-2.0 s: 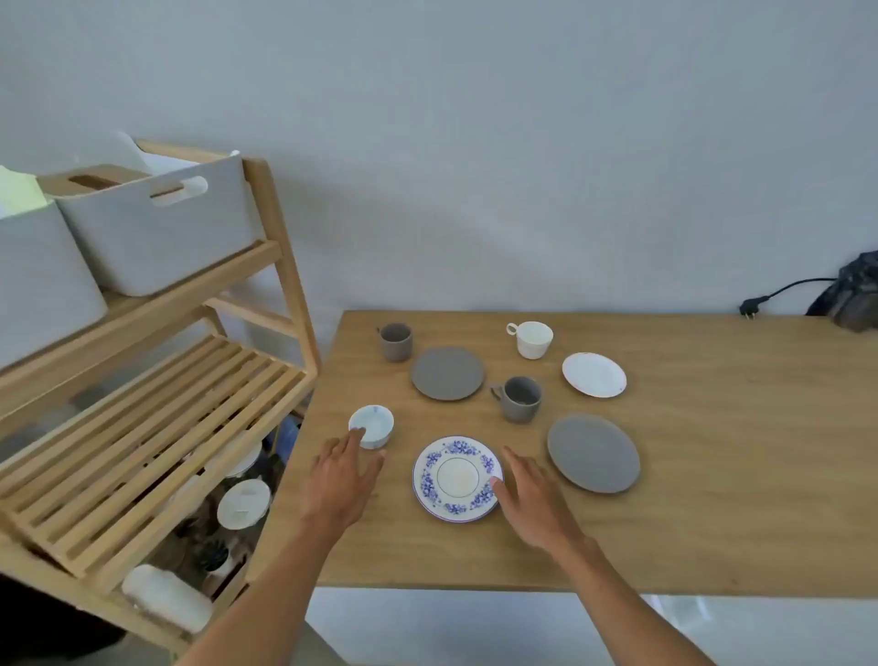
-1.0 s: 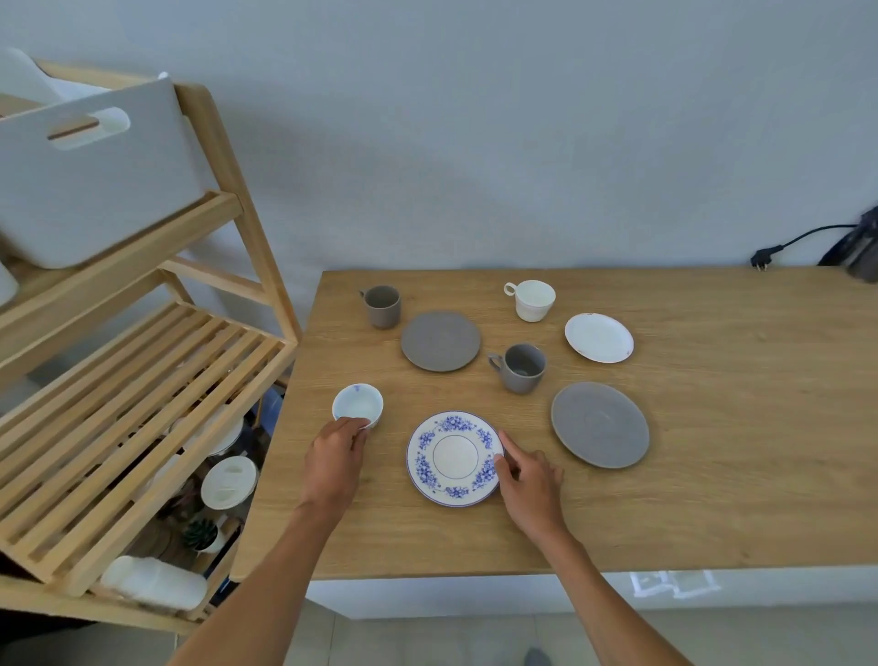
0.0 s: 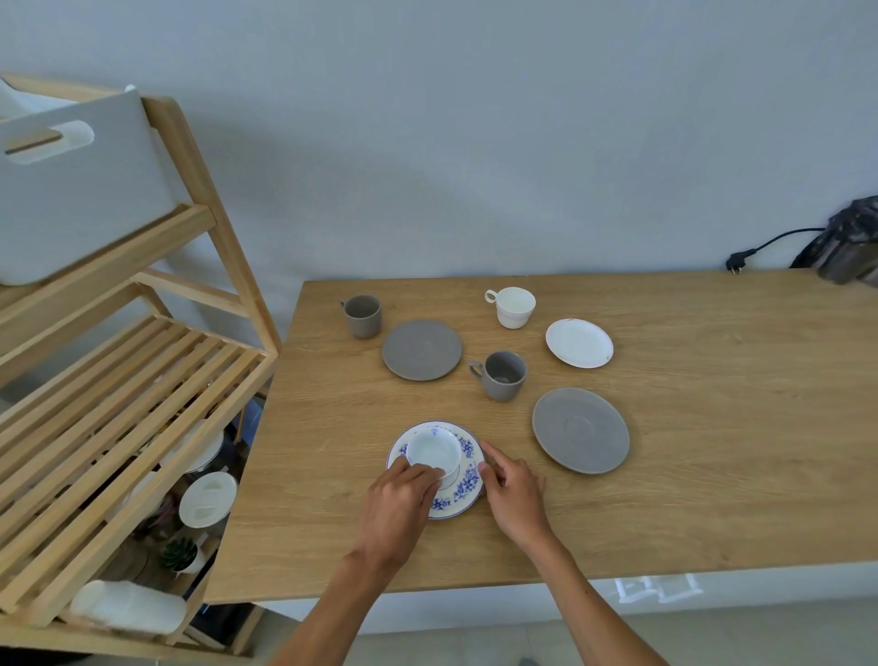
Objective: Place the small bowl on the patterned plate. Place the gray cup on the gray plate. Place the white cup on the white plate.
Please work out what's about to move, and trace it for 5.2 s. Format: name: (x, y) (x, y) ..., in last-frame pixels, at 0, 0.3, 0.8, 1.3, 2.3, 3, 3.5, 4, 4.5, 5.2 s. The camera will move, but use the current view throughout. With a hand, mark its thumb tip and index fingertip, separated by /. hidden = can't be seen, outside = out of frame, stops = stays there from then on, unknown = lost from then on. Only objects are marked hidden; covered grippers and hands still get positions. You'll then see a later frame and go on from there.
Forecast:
small white bowl: (434, 453) (434, 451) (422, 445) stops
blue patterned plate: (438, 470) (431, 467) (408, 456) stops
larger gray cup: (502, 375) (502, 375) (502, 375) (502, 375) (509, 375) (571, 412) (582, 414) stops
left hand: (434, 486)/(441, 478) (436, 480)/(441, 475) (428, 478)/(427, 461) (493, 413)/(478, 388) (521, 393)/(516, 386) (584, 434)/(575, 422) (592, 438)/(584, 422) (593, 436)/(582, 418) (593, 413)/(569, 395) (531, 315)/(518, 297)
right hand: (482, 459)/(477, 436) (477, 455)/(469, 439) (470, 451)/(461, 437) (554, 432)/(536, 415) (617, 431)/(610, 410) (616, 427)/(611, 406) (619, 425)/(613, 403) (620, 428)/(614, 404) (623, 427)/(613, 406) (608, 355)/(610, 338)

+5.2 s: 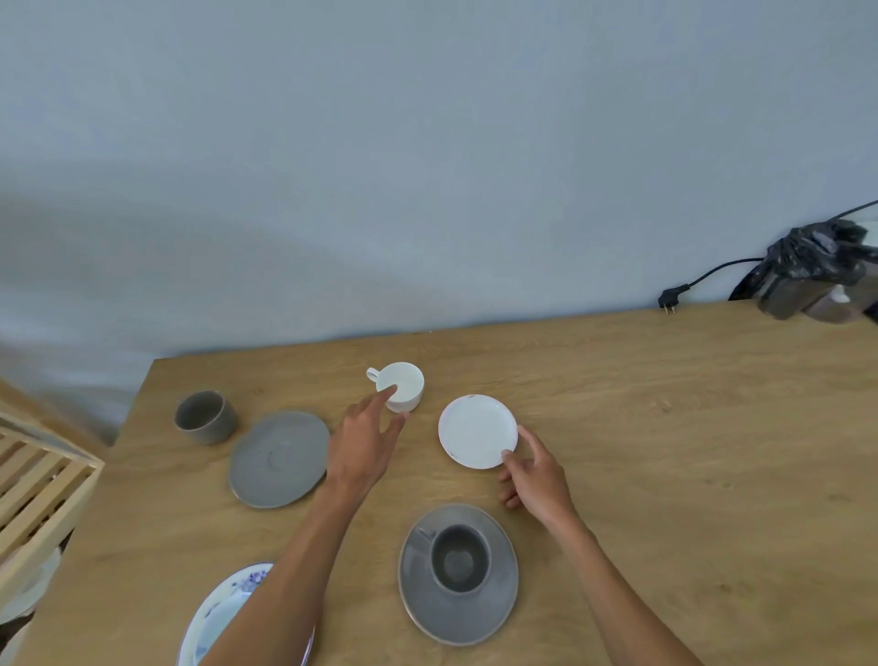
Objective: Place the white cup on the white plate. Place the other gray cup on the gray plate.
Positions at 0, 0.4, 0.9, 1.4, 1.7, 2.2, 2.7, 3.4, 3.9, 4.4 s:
white cup with handle: (401, 386) (403, 386) (437, 385) (470, 414) (478, 416) (477, 413) stops
left hand: (405, 415)/(393, 388) (399, 407)/(396, 397) (431, 410)/(426, 400) (462, 437)/(460, 427) (470, 439)/(468, 430) (468, 435)/(466, 424) (456, 436)/(458, 406) (220, 444)/(206, 421) (192, 439)/(185, 420) (187, 435)/(189, 428)
right hand: (506, 454)/(513, 425) (504, 446)/(513, 420) (503, 445)/(511, 419) (505, 445)/(512, 417) (506, 445)/(511, 416) (505, 446)/(509, 414) (510, 445)/(511, 421) (313, 438)/(302, 423) (316, 466)/(326, 433) (319, 465)/(327, 432)

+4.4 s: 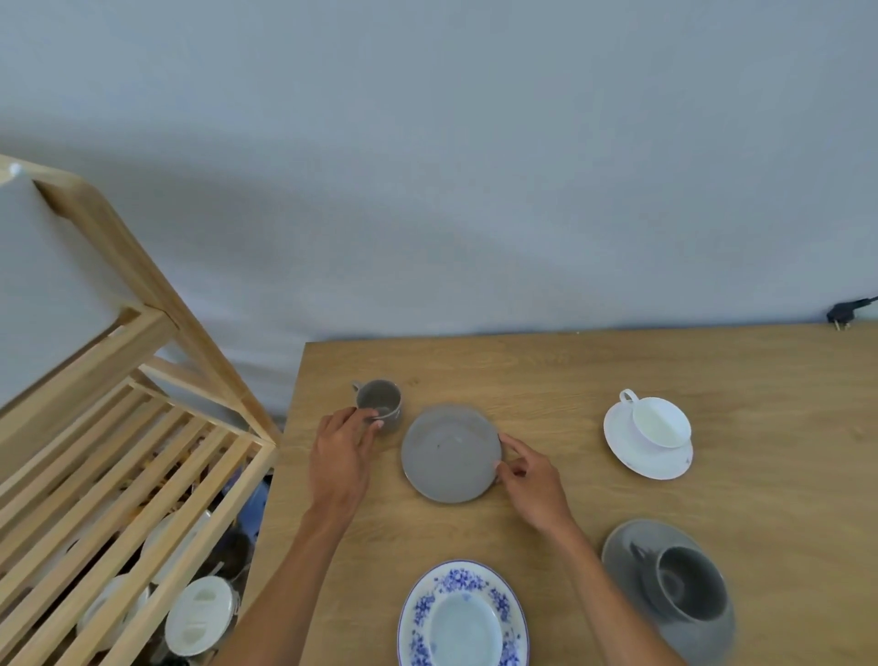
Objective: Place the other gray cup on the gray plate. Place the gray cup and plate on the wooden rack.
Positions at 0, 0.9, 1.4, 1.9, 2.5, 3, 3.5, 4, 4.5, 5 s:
smaller gray cup: (379, 405) (452, 436) (453, 438) (454, 438) (452, 440) (436, 426) (395, 472) (255, 579) outside outside
smaller gray plate: (450, 453) (450, 453) (450, 453) (450, 453) (451, 456) (434, 450) (403, 499) (272, 602) outside outside
left hand: (378, 424)/(376, 417) (446, 460)/(443, 449) (440, 458)/(427, 414) (415, 458)/(394, 428) (416, 474)/(404, 437) (382, 466)/(379, 431) (344, 544)/(328, 499) outside/(161, 654) outside outside
right hand: (496, 464)/(498, 431) (496, 462)/(499, 434) (496, 462)/(497, 435) (493, 457)/(504, 425) (489, 465)/(494, 430) (483, 455)/(487, 419) (465, 485)/(462, 437) (346, 558)/(333, 503) (123, 648)/(101, 595) (64, 622)/(42, 586)

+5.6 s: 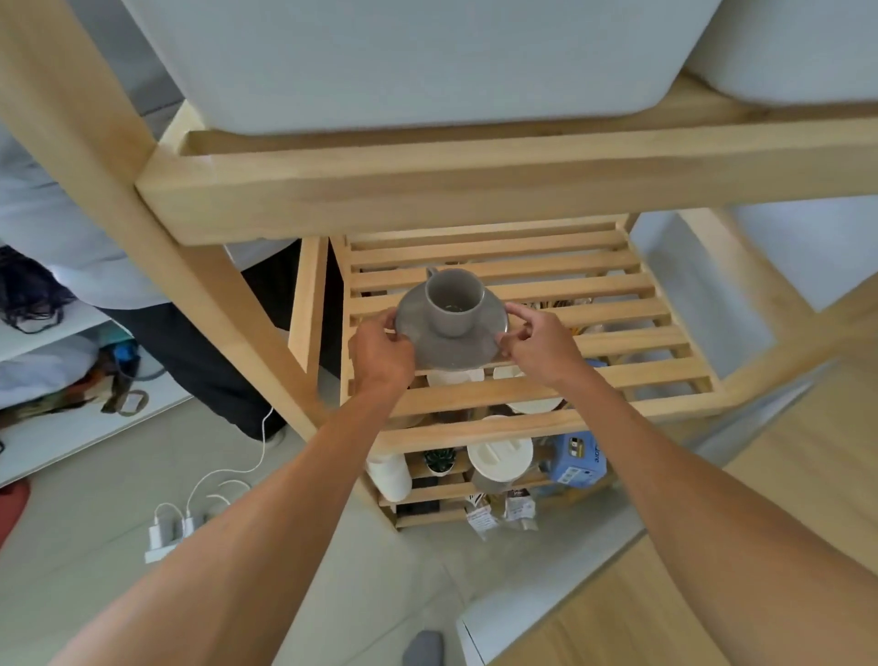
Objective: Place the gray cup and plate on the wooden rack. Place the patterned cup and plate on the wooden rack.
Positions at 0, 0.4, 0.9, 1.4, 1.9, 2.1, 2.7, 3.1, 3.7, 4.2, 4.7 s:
small white bowl: outside outside outside outside outside outside outside outside outside outside (624, 357)
blue patterned plate: outside outside outside outside outside outside outside outside outside outside (608, 374)
smaller gray cup: (454, 299) (440, 292) (433, 275) (417, 251) (421, 259) stops
smaller gray plate: (451, 321) (440, 315) (433, 297) (419, 273) stops
left hand: (402, 341)/(409, 316) (403, 330)/(396, 312) (432, 338)/(411, 314) (420, 305)/(402, 294) (470, 320)/(451, 294) (562, 347)/(531, 311) outside outside outside outside/(779, 651) (562, 375)/(567, 348)
right hand: (497, 336)/(502, 300) (483, 317)/(483, 287) (456, 332)/(476, 289) (447, 301)/(459, 267) (526, 326)/(532, 286) (636, 357)/(631, 312) outside outside outside outside (693, 399)/(698, 351)

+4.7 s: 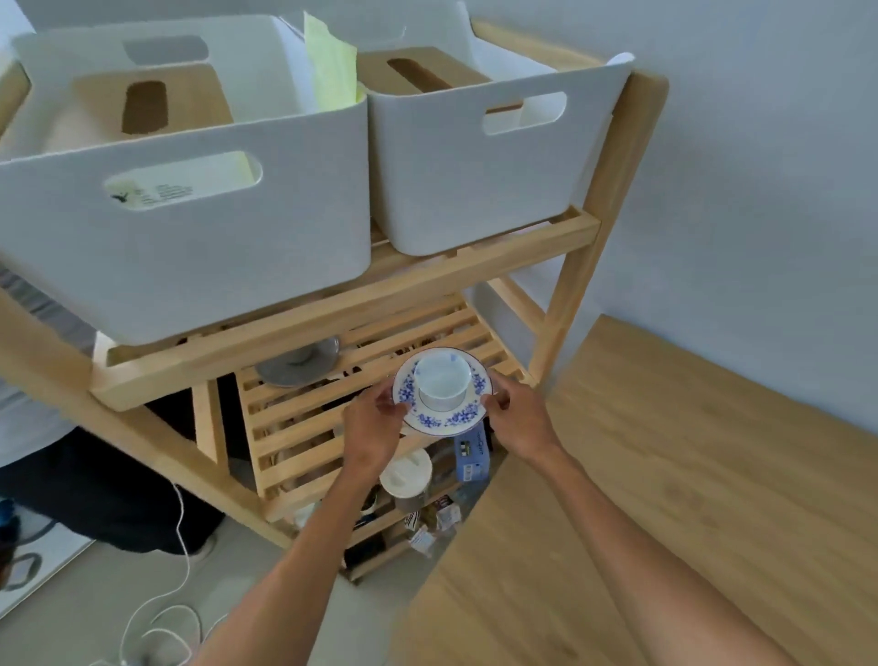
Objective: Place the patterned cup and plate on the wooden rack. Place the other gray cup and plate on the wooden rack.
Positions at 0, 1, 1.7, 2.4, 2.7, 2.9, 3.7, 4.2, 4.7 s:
small white bowl: (442, 379) (419, 331) (422, 317) stops
blue patterned plate: (442, 391) (419, 343) (422, 325) stops
left hand: (406, 403)/(406, 384) (401, 350)/(395, 339) (416, 340)/(395, 321) (465, 371)/(454, 363) (584, 438)/(568, 419) (744, 533)/(700, 490) outside outside outside
right hand: (486, 392)/(486, 361) (437, 368)/(442, 341) (446, 340)/(453, 319) (534, 372)/(519, 365) (669, 455)/(647, 430) (818, 524)/(794, 484) outside outside outside

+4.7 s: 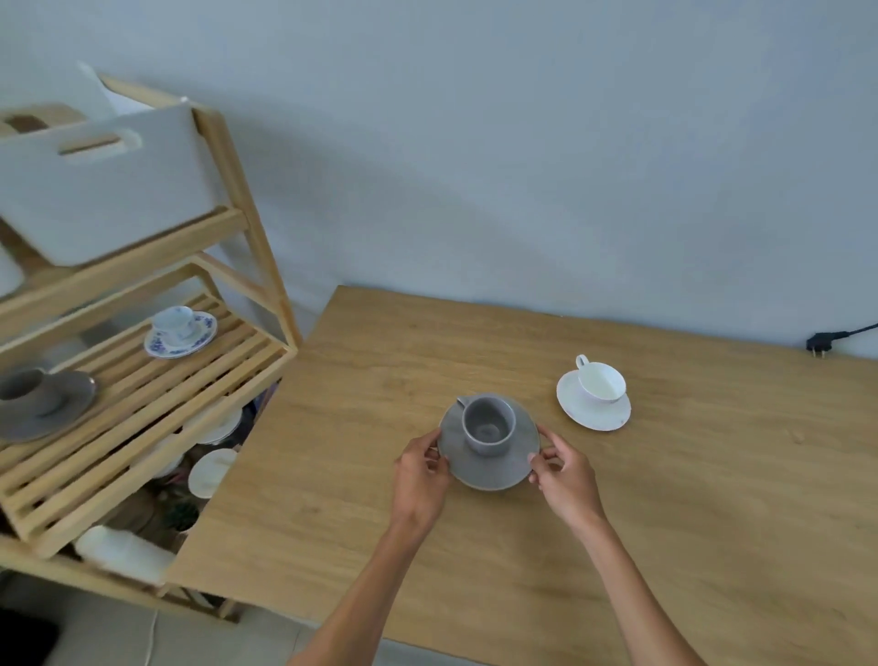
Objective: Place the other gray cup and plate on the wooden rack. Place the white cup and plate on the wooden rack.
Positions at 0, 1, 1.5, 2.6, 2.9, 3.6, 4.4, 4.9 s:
larger gray cup: (488, 424) (124, 400) (106, 417) (94, 425) (94, 425) (94, 425) hidden hidden
larger gray plate: (488, 442) (148, 417) (131, 434) (125, 439) stops
left hand: (443, 459)/(444, 429) (84, 445)/(90, 415) (71, 458)/(79, 435) (58, 456)/(44, 453) (84, 442)/(68, 434) (439, 434)/(435, 417) (568, 403)/(564, 388) (569, 412)/(556, 384)
right hand: (531, 453)/(534, 425) (182, 404)/(182, 376) (163, 413)/(152, 394) (156, 420)/(153, 410) (183, 400)/(187, 384) (513, 431)/(508, 410) (624, 416)/(627, 396) (614, 419)/(624, 397)

